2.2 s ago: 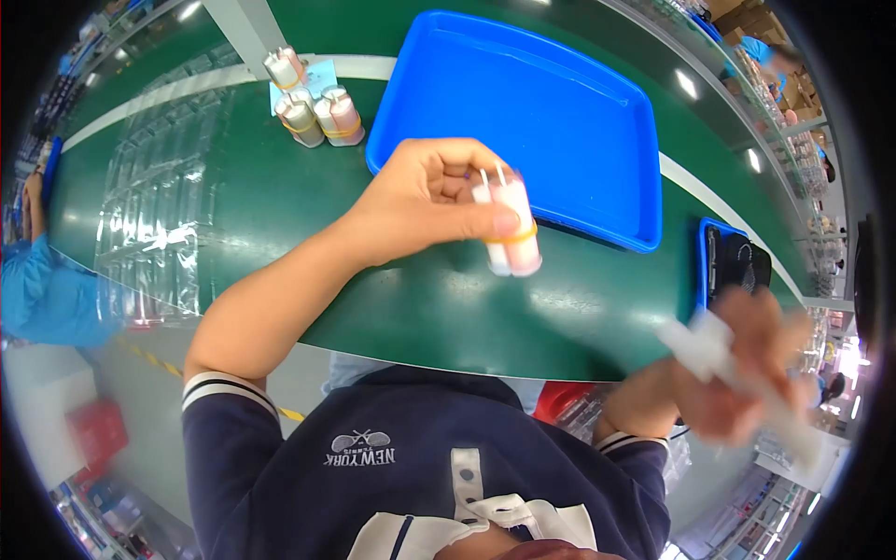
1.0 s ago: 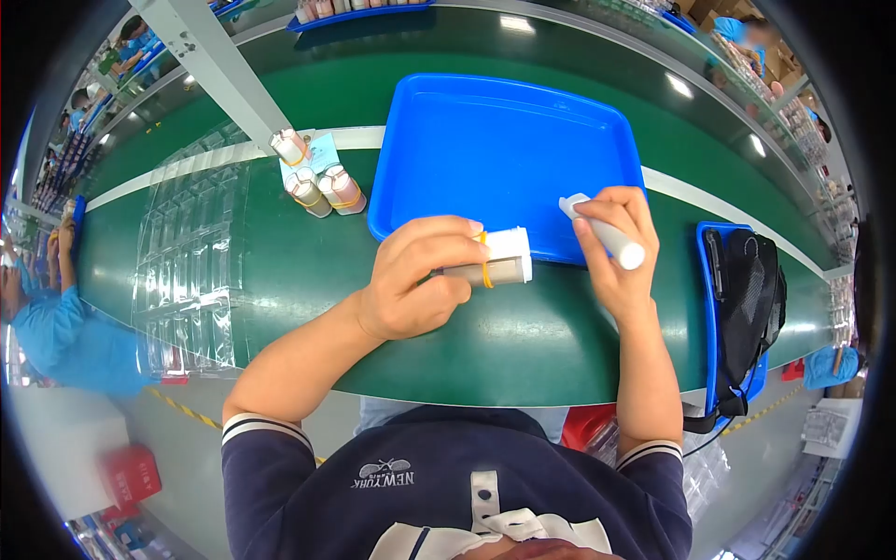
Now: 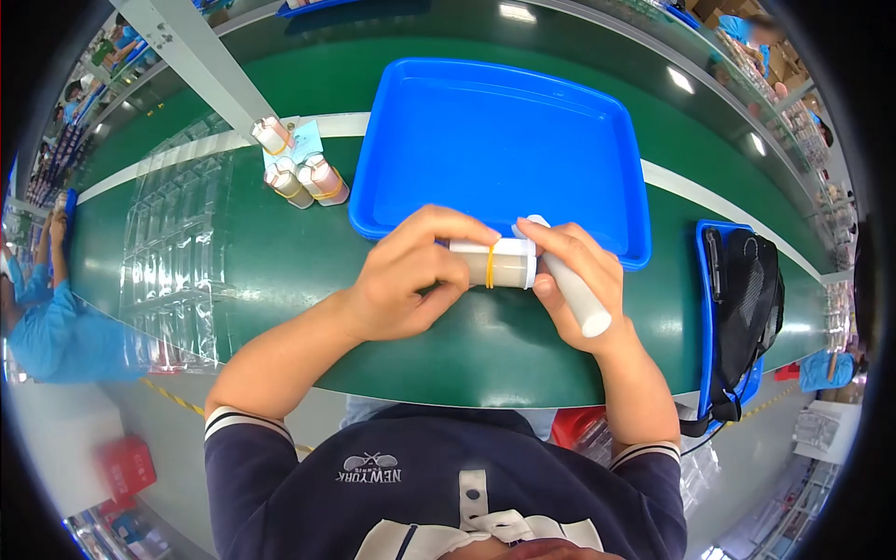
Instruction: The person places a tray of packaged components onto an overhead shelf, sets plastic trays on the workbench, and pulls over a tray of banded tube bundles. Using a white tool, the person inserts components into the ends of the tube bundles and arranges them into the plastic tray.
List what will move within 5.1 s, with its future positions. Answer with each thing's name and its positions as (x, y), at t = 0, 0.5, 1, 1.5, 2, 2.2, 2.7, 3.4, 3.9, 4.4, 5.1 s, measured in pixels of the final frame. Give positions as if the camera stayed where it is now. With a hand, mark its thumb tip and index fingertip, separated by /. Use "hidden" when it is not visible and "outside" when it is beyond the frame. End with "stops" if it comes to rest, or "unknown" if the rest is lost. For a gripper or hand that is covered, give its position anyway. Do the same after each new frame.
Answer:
white plastic tool: (568, 280) (567, 285) (640, 269) (584, 311) (567, 321) (566, 322) (623, 229) (597, 226) stops
rubber-banded tube bundle: (491, 263) (488, 266) (486, 316) (492, 310) (494, 313) (496, 313) (503, 291) (209, 176) (179, 219) (207, 153) (206, 159)
rubber-banded tube bundle: (288, 183) (288, 183) (288, 183) (288, 183) (288, 183) (288, 183) (288, 183) (288, 183) (288, 183) (288, 183) (253, 192)
left hand: (465, 277)/(455, 281) (477, 298)/(481, 225) (473, 332)/(503, 297) (484, 327)/(499, 289) (485, 330)/(501, 292) (486, 329)/(502, 291) (483, 315)/(480, 260) (186, 183)/(180, 125) (185, 221)/(178, 211) (216, 163)/(199, 162) (264, 204)/(240, 175)
right hand: (527, 270)/(528, 223) (524, 274)/(537, 244) (645, 272)/(623, 236) (561, 324)/(564, 296) (514, 317)/(536, 303) (507, 310)/(526, 305) (637, 210)/(614, 220) (605, 206)/(586, 224) (600, 207)/(585, 224) (598, 209)/(584, 223) (589, 211)/(574, 226)

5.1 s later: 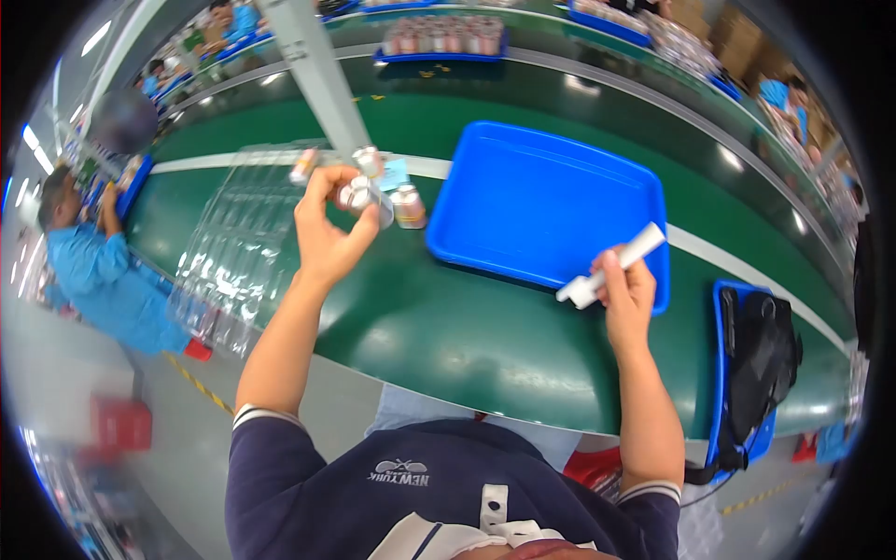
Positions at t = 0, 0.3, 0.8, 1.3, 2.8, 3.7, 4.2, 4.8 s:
white plastic tool: (613, 265) (635, 271) (612, 301) (597, 301) (605, 302) (591, 320) (663, 291) (566, 298)
rubber-banded tube bundle: (358, 197) (530, 307) (533, 320) (534, 319) (528, 317) (524, 322) (514, 295) (529, 273)
left hand: (371, 205)/(357, 179) (530, 328)/(543, 291) (526, 336)/(544, 304) (524, 335)/(546, 303) (525, 335)/(538, 296) (535, 349)/(526, 308) (515, 286)/(524, 269) (510, 319)/(527, 272)
right hand: (611, 251)/(600, 264) (632, 259)/(617, 269) (597, 296)/(595, 292) (569, 300)/(577, 301) (576, 299)/(588, 297) (552, 316)/(566, 315) (682, 281)/(661, 277) (567, 284)/(551, 294)

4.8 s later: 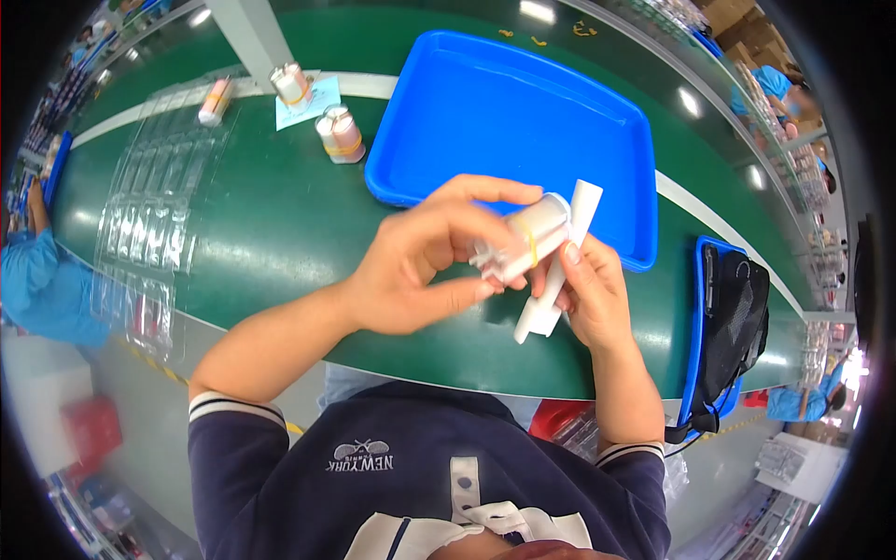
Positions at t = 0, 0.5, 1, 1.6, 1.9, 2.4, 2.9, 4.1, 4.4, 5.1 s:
white plastic tool: (560, 262) (586, 259) (578, 258) (576, 257) (572, 254) (565, 260) (620, 270) (630, 260) (621, 262) (608, 276)
rubber-banded tube bundle: (525, 238) (522, 252) (517, 256) (140, 92) (178, 96) (196, 107) stops
rubber-banded tube bundle: (340, 134) (340, 134) (340, 134) (340, 134) (340, 134) (340, 134) (340, 134) (514, 281) stops
left hand: (497, 302)/(524, 238) (500, 310)/(512, 312) (497, 294)/(538, 236) (142, 84)/(126, 87) (188, 86)/(167, 73) (201, 105)/(184, 93) (324, 137)/(321, 88) (509, 307)/(524, 246) (504, 304)/(526, 254) (505, 301)/(531, 254)
right hand: (562, 245)/(539, 254) (578, 250)/(549, 227) (577, 241)/(544, 226) (567, 240)/(547, 233) (563, 235)/(547, 230) (550, 254)/(539, 243) (616, 256)/(592, 243) (613, 253)/(612, 246) (599, 259)/(602, 251) (560, 269)/(581, 267)

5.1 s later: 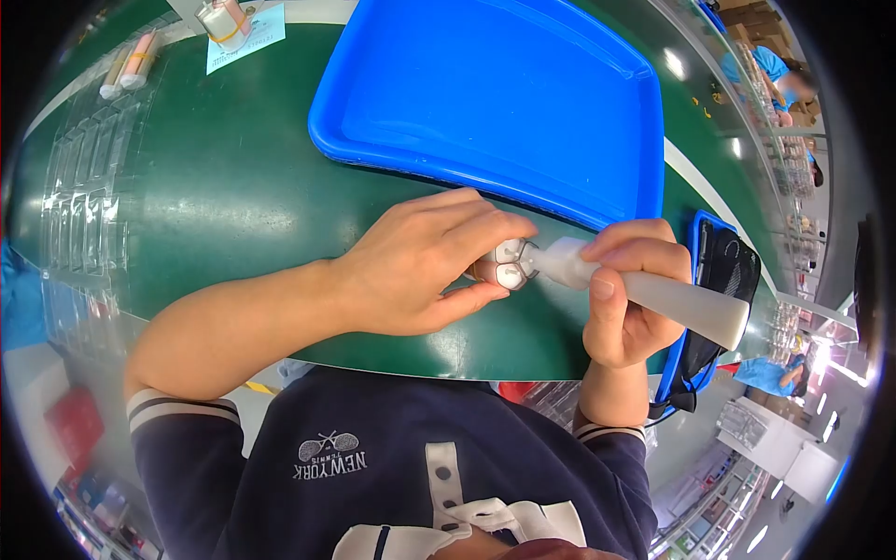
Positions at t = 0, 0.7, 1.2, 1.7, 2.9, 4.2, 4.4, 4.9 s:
white plastic tool: (638, 287) (656, 273) (632, 305) (638, 301) (616, 325) (542, 268) stops
rubber-banded tube bundle: (507, 263) (498, 272) (498, 269) (497, 265) (482, 279) (510, 200) (503, 205) (500, 222)
left hand: (492, 286)/(531, 232) (488, 291)/(536, 220) (493, 297)/(504, 244) (491, 301)/(501, 239) (484, 298)/(521, 247) (481, 175)/(487, 156) (487, 186)/(469, 177) (490, 178)/(429, 236)
right hand: (576, 267)/(604, 268) (648, 279)/(642, 254) (578, 287)/(604, 281) (584, 296)/(615, 274) (539, 297)/(580, 289) (563, 234)/(503, 244) (571, 224)/(502, 248) (569, 225)/(506, 231)

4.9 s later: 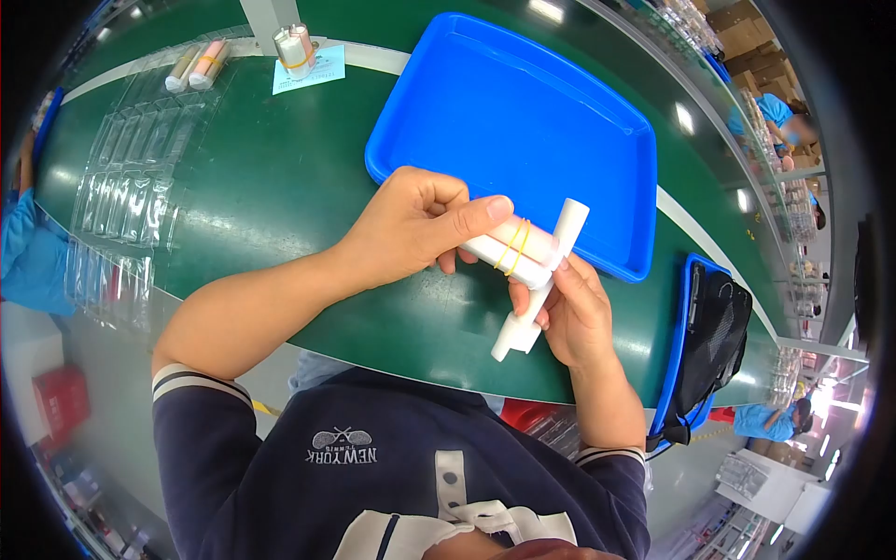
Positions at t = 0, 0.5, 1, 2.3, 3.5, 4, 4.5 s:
white plastic tool: (542, 283) (555, 280) (567, 268) (581, 279) (602, 259) (616, 261) (683, 198)
rubber-banded tube bundle: (511, 246) (519, 244) (520, 243) (275, 98) (167, 68) stops
left hand: (506, 205)/(458, 248) (508, 234)/(477, 226) (498, 249)/(517, 185) (260, 61)/(277, 23) (169, 68)/(160, 56) (133, 55)/(130, 49) (483, 214)/(493, 188)
right hand: (564, 248)/(516, 253) (573, 256)/(538, 266) (539, 286)/(545, 252) (567, 272)/(565, 260) (594, 248)/(592, 241) (597, 245)/(597, 238) (683, 177)/(661, 148)

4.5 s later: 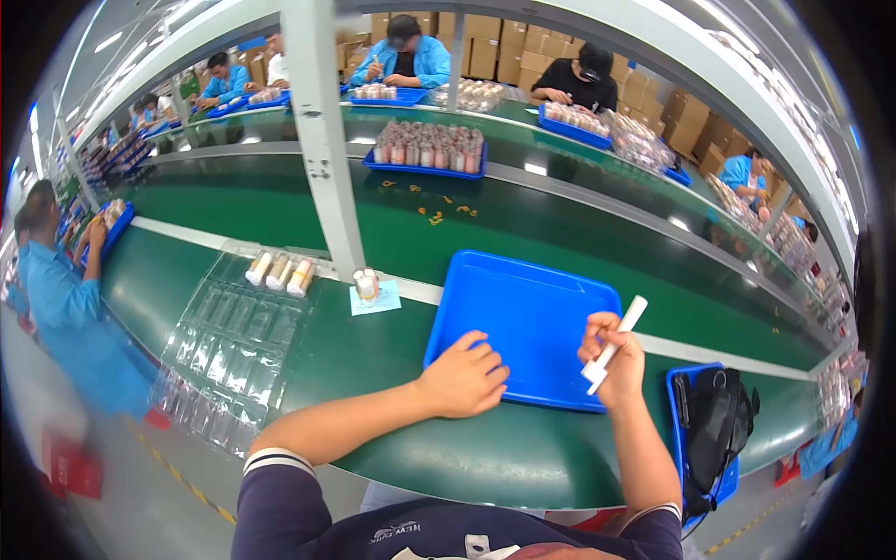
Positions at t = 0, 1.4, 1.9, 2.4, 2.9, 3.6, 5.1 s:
white plastic tool: (615, 344) (485, 187) (487, 206) (547, 228) (658, 350) (654, 405) (641, 414)
blue tray full of tube bundles: (427, 150) (423, 153) (433, 168) (466, 173) (554, 265) (542, 343) (519, 310)
left hand: (499, 391)/(503, 374) (491, 401)/(495, 387) (487, 404)/(491, 388) (490, 394)/(487, 383) (435, 317)/(426, 294) (448, 339)/(447, 308) (433, 337)/(442, 316)
right hand: (611, 332)/(595, 320) (483, 168)/(474, 172) (479, 191)/(483, 192) (542, 211)/(544, 213) (652, 329)/(651, 321) (642, 393)/(640, 391) (627, 398)/(625, 394)

